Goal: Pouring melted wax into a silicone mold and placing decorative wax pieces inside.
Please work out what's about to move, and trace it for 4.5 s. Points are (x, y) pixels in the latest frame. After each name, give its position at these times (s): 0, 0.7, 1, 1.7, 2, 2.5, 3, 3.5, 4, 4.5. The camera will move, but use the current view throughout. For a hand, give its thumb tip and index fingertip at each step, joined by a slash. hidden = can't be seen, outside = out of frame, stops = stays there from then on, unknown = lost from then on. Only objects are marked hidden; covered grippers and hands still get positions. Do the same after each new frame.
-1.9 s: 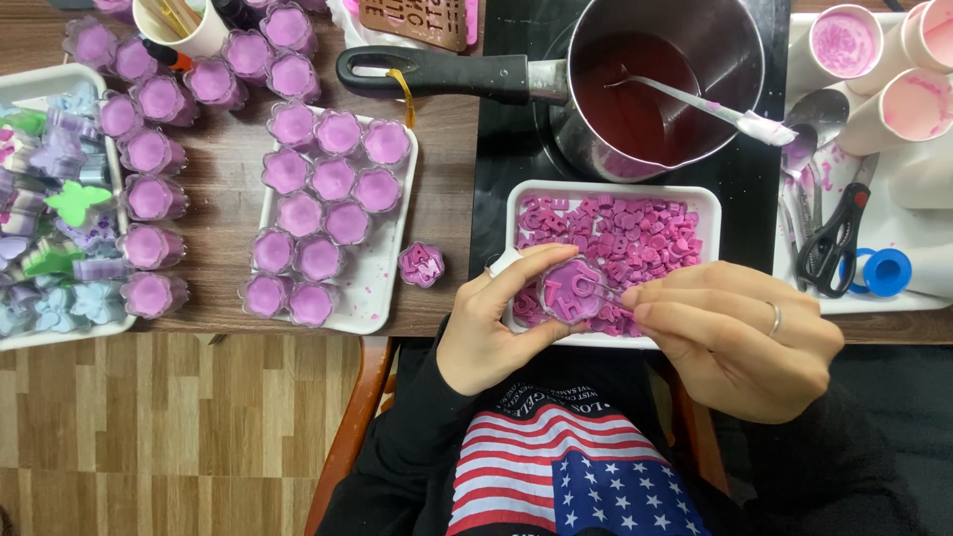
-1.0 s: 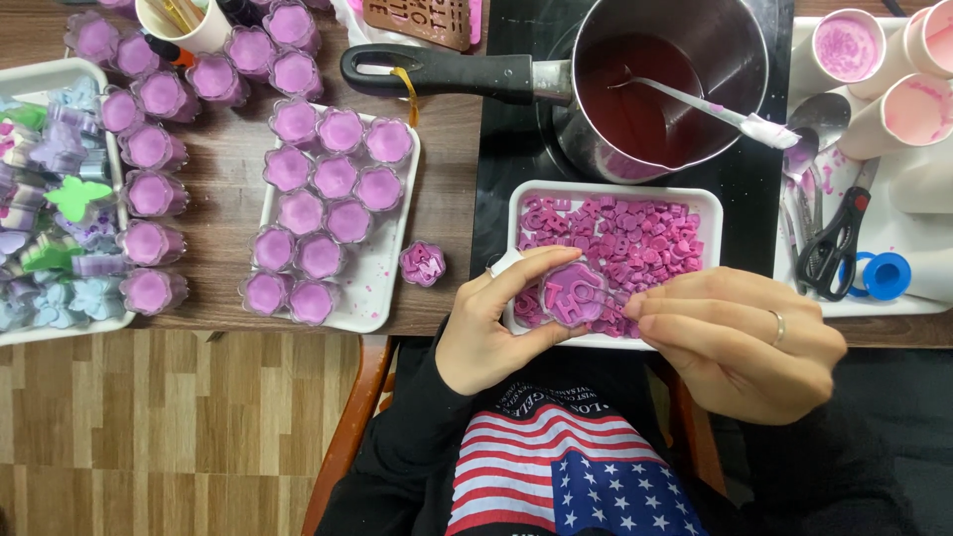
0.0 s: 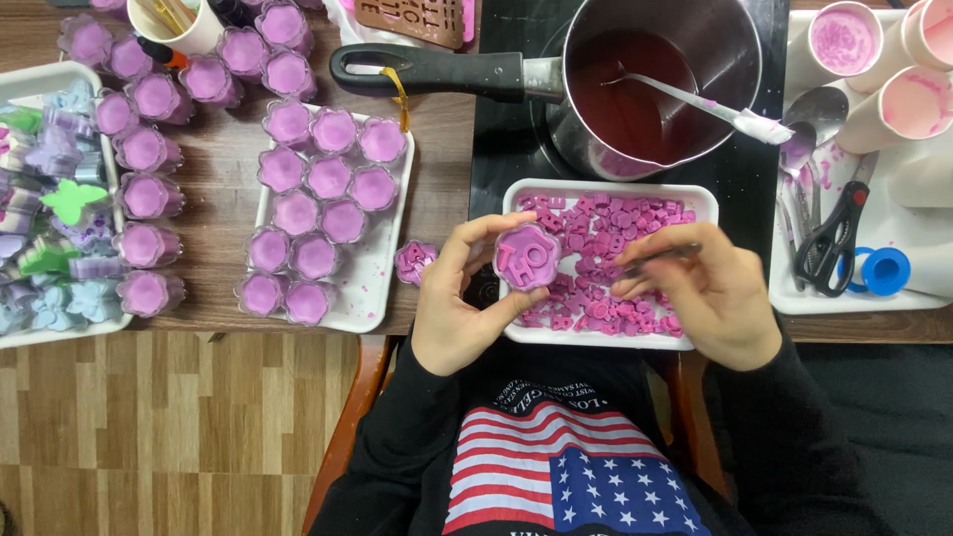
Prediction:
flower-shaped cup of purple wax with letters: (526, 256) (509, 250) (503, 246) (514, 250) (549, 254) (554, 253) (554, 251) (555, 250) (553, 253) (545, 250)
metal tweezers: (655, 258) (586, 270) (621, 239) (677, 235) (696, 272) (684, 266) (718, 274) (730, 276) (720, 273) (698, 264)
left hand: (546, 297)/(519, 221) (532, 288)/(498, 213) (528, 284)/(489, 210) (536, 287)/(504, 215) (564, 293)/(543, 218) (569, 291)/(546, 218) (569, 289)/(547, 216) (568, 289)/(548, 214) (566, 293)/(550, 215) (562, 292)/(540, 214)
right hand: (654, 266)/(647, 247) (605, 284)/(601, 270) (623, 249)/(626, 232) (675, 243)/(680, 227) (688, 284)/(690, 267) (676, 281)/(674, 264) (705, 288)/(708, 271) (716, 288)/(719, 273) (707, 285)/(710, 272) (687, 272)/(692, 257)

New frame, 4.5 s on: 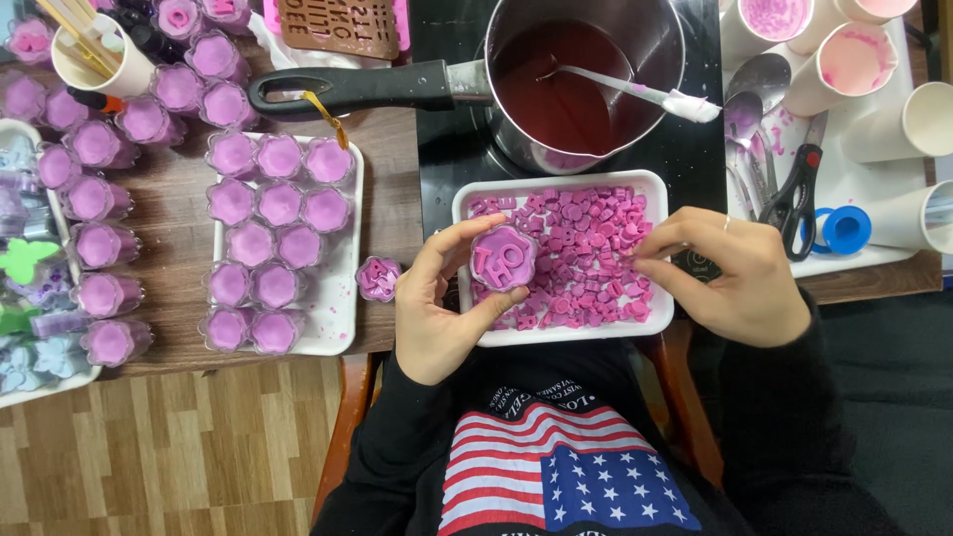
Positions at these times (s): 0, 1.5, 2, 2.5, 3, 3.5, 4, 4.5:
flower-shaped cup of purple wax with letters: (502, 258) (497, 240) (487, 213) (477, 207) (479, 191) (485, 185) (518, 141) (545, 123)
metal tweezers: (637, 259) (587, 254) stops
long metal spoon with white handle tip: (625, 86) (625, 86) (607, 88) (584, 76) (618, 101) (617, 116) (691, 65) (721, 69)
left hand: (524, 296)/(491, 222) (515, 279)/(486, 204) (509, 252)/(472, 178) (499, 244)/(459, 164) (500, 232)/(444, 135) (509, 224)/(447, 135) (536, 185)/(475, 86) (561, 164)/(503, 50)
right hand: (644, 262)/(645, 247) (667, 191)/(685, 172) (669, 122)/(685, 95) (641, 69)/(635, 51) (706, 81)/(697, 70) (721, 94)/(705, 86) (848, 66)/(830, 73) (898, 57)/(865, 74)

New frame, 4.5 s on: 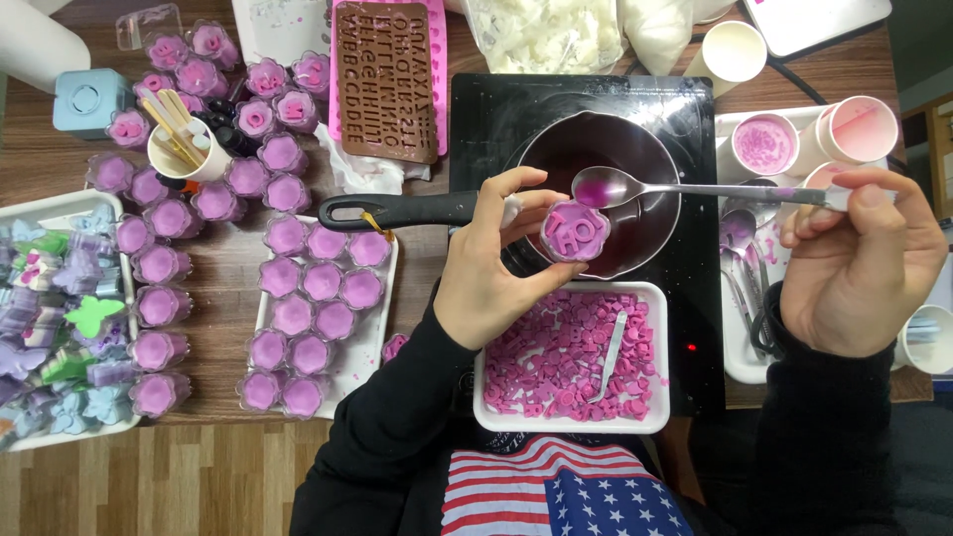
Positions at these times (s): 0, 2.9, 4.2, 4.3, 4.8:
flower-shaped cup of purple wax with letters: (573, 232) (568, 246) (547, 243) stops
long metal spoon with white handle tip: (718, 191) (755, 208) (659, 207) (658, 207) (646, 211)
left hand: (584, 265)/(543, 174) (579, 284)/(520, 194) (548, 273)/(504, 209) (546, 273)/(503, 212) (550, 276)/(494, 216)
right hand: (860, 201)/(834, 211) (930, 269)/(903, 255) (726, 203)/(716, 205) (722, 204)/(711, 206) (716, 208)/(705, 207)

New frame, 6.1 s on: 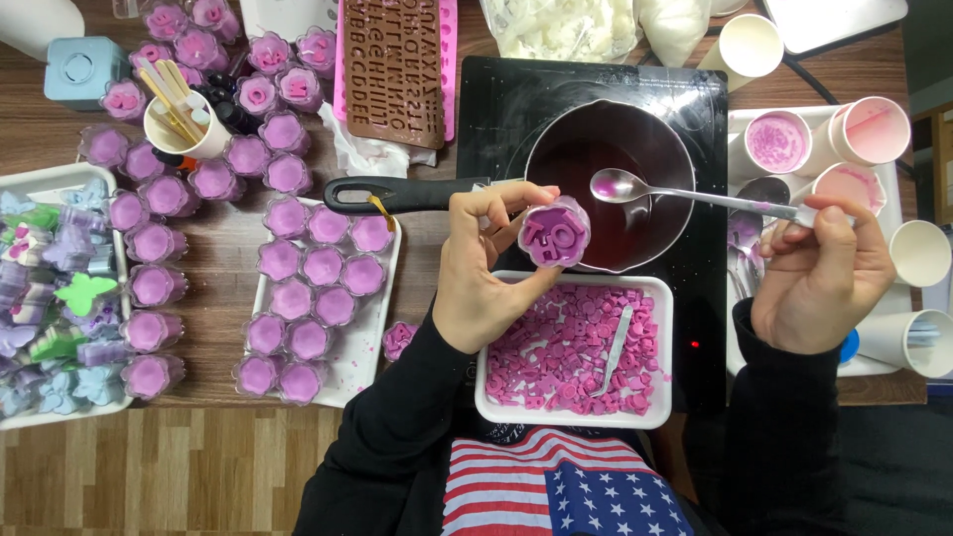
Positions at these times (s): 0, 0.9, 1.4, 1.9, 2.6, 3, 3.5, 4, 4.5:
flower-shaped cup of purple wax with letters: (554, 234) (569, 224) (569, 225) (565, 225) (560, 233) (560, 231) (567, 230) (571, 219) (575, 218)
long metal spoon with white handle tip: (710, 198) (740, 244) (747, 261) (751, 244) (731, 200) (702, 200) (665, 217) (762, 184) (731, 233)
left hand: (564, 259)/(507, 219) (576, 250)/(523, 207) (578, 253)/(524, 208) (568, 250)/(519, 210) (570, 262)/(509, 216) (565, 259)/(509, 215) (575, 260)/(513, 209) (583, 250)/(525, 205) (587, 246)/(532, 204)
right hand: (826, 219)/(807, 223) (900, 266)/(872, 269) (907, 287)/(876, 286) (923, 277)/(888, 273) (859, 222)/(833, 225) (802, 210)/(784, 204) (746, 206)/(729, 209) (894, 208)/(870, 215) (887, 248)/(857, 256)

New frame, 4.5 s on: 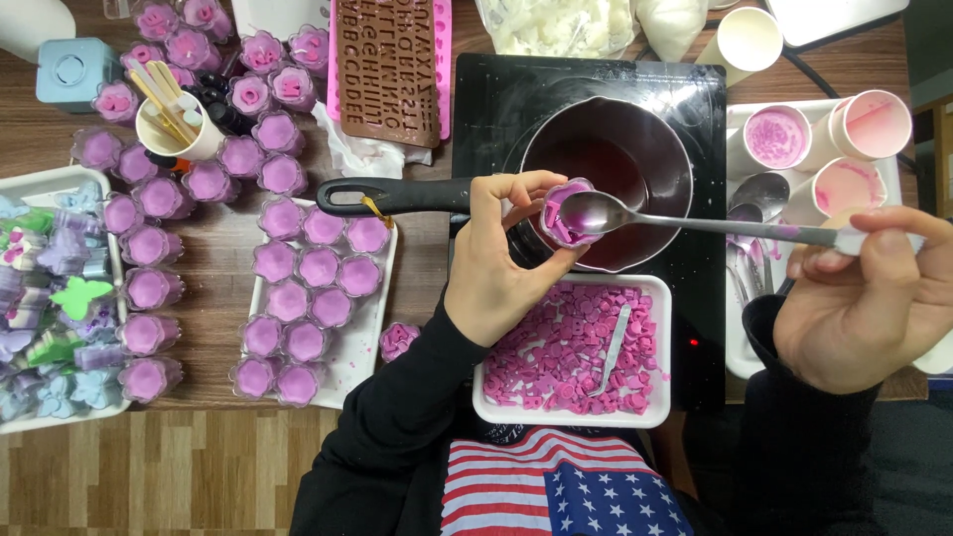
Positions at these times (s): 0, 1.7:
flower-shaped cup of purple wax with letters: (570, 214) (579, 233)
long metal spoon with white handle tip: (730, 228) (770, 202)
left hand: (583, 243)/(527, 201) (587, 274)/(524, 209)
right hand: (887, 242)/(857, 250) (930, 242)/(895, 245)

